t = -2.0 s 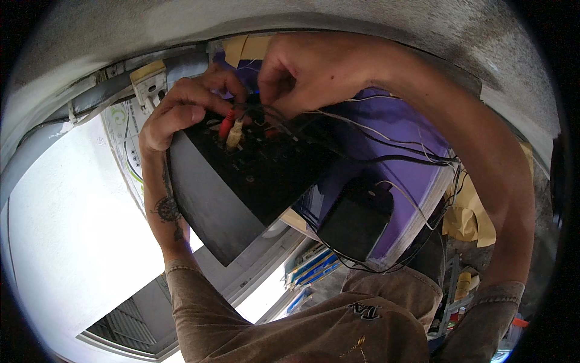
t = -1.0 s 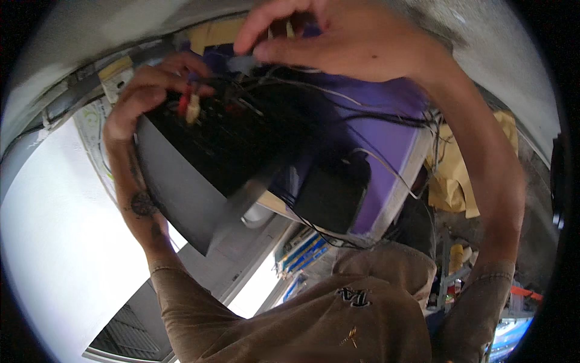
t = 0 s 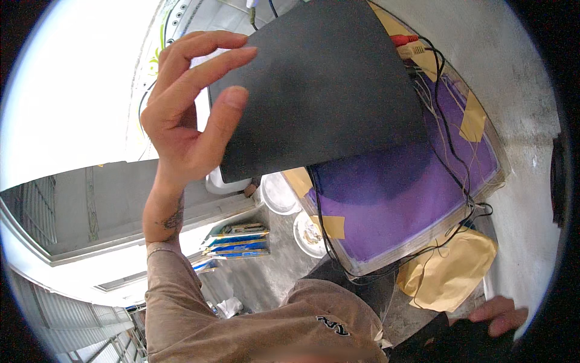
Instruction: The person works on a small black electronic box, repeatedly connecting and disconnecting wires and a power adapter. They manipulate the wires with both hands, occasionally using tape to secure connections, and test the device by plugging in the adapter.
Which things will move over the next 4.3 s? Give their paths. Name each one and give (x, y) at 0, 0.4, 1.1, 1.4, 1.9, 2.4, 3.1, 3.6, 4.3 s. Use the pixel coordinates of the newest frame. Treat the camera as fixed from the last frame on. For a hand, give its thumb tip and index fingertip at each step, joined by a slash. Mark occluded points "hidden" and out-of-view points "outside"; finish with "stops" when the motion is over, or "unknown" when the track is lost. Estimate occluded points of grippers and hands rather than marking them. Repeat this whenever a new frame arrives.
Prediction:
small black speaker: (458, 343) (454, 325) (394, 221) (377, 222) (372, 240) (374, 238) (369, 218) (389, 220) (389, 220)
thin gray speaker wire: (444, 123) (444, 123) (444, 123) (413, 232) (417, 255) (412, 250) (445, 118) (385, 63) (366, 54)
left hand: (237, 91)/(243, 56) (264, 102)/(273, 62) (373, 252)/(403, 185) (360, 251)/(378, 186) (351, 267)/(365, 207) (348, 269)/(367, 217) (354, 241)/(366, 188) (356, 264)/(387, 196) (348, 164)/(394, 76)

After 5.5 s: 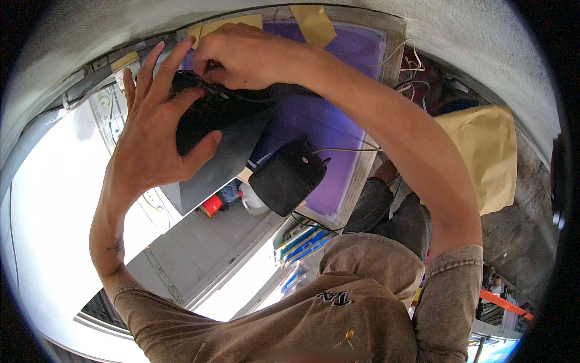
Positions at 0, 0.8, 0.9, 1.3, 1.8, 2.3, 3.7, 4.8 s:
thin gray speaker wire: (201, 78) (213, 54) (218, 45) (223, 34) (201, 38) (186, 43) (177, 50) (178, 55)
left hand: (203, 133)/(195, 95) (201, 132)/(195, 94) (208, 132)/(195, 96) (189, 115)/(168, 91) (178, 65)/(168, 34) (177, 58)/(170, 36) (164, 59)/(163, 52) (171, 64)/(171, 54)
right hand: (211, 78)/(206, 73) (219, 54)/(223, 47) (224, 47)/(227, 43) (228, 38)/(227, 32) (208, 45)/(208, 38) (199, 46)/(198, 36) (187, 47)/(188, 40) (189, 52)/(186, 46)

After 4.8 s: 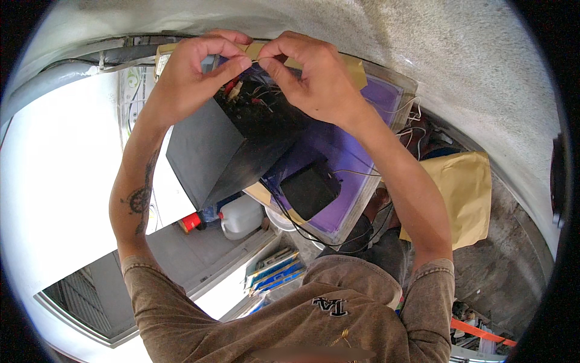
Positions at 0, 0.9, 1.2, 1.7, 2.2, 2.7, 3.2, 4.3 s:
thin gray speaker wire: (255, 61) (260, 55) (256, 61) (257, 58) (256, 58) (260, 49) (266, 79) (259, 83)
left hand: (245, 65)/(243, 58) (244, 63)/(240, 49) (250, 69)/(240, 57) (244, 66)/(237, 47) (244, 60)/(243, 57) (251, 57)/(248, 51) (248, 160)/(239, 104) (242, 134)/(246, 100)
right hand: (268, 63)/(266, 56) (271, 57)/(268, 52) (271, 63)/(268, 56) (271, 64)/(269, 54) (272, 59)/(268, 53) (271, 53)/(271, 45) (274, 77)/(270, 71) (269, 81)/(267, 81)

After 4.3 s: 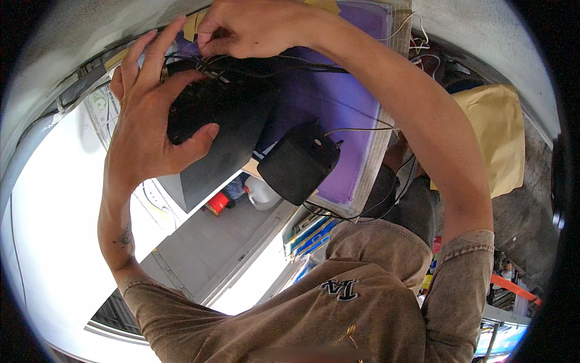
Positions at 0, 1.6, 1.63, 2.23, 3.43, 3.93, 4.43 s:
thin gray speaker wire: (203, 57) (193, 57) (193, 57) (202, 64) (205, 34) (244, 33) (243, 32)
left hand: (198, 123)/(191, 82) (194, 135)/(183, 91) (195, 136)/(184, 92) (196, 127)/(184, 84) (199, 47)/(213, 31) (204, 50)/(211, 43) (199, 51)/(209, 45)
right hand: (212, 50)/(214, 50) (204, 65)/(210, 58) (205, 64)/(210, 58) (210, 60)/(212, 54) (212, 44)/(206, 34) (239, 140)/(216, 73) (233, 139)/(211, 75)

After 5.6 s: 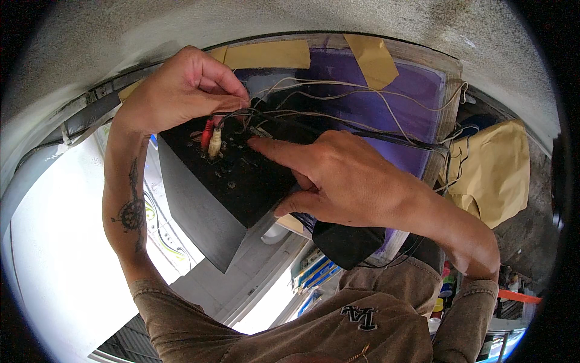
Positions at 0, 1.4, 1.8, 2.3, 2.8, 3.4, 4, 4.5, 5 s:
thin gray speaker wire: (292, 80) (290, 81) (289, 81) (290, 82) (292, 84) (292, 84) (292, 84) (306, 86) (300, 84)
left hand: (238, 108)/(245, 103) (239, 108)/(238, 108) (239, 114)/(239, 110) (240, 118)/(243, 114) (244, 121)/(245, 117) (243, 121)/(248, 117) (244, 124)/(247, 116) (237, 114)/(250, 104) (238, 119)/(253, 107)
right hand: (283, 208)/(259, 138) (286, 209)/(261, 140) (285, 208)/(261, 140) (285, 210)/(261, 140) (286, 208)/(261, 138) (284, 209)/(262, 134) (286, 207)/(264, 133) (305, 196)/(277, 131) (295, 197)/(265, 133)

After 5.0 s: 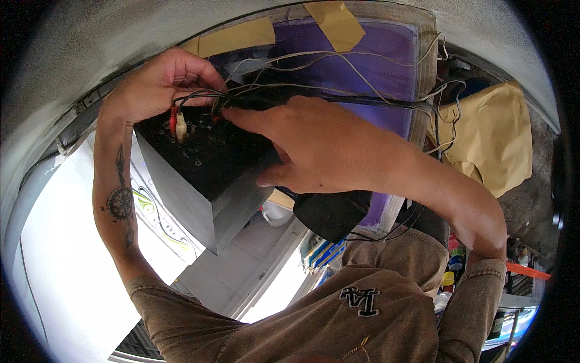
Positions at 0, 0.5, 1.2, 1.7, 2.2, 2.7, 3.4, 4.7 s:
thin gray speaker wire: (267, 60) (270, 60) (271, 63) (271, 63) (271, 63) (270, 63) (269, 63) (225, 93)
left hand: (210, 103)/(224, 90) (223, 110)/(235, 92) (222, 111)/(235, 97) (223, 112)/(234, 97) (218, 111)/(232, 97) (219, 112)/(231, 99) (220, 110)/(231, 98) (178, 105)/(202, 95)
right hand: (270, 171)/(235, 112) (263, 175)/(231, 116) (264, 176)/(232, 117) (264, 177)/(236, 122) (267, 179)/(244, 128) (263, 177)/(234, 118) (263, 177)/(235, 121) (256, 110)/(243, 91)

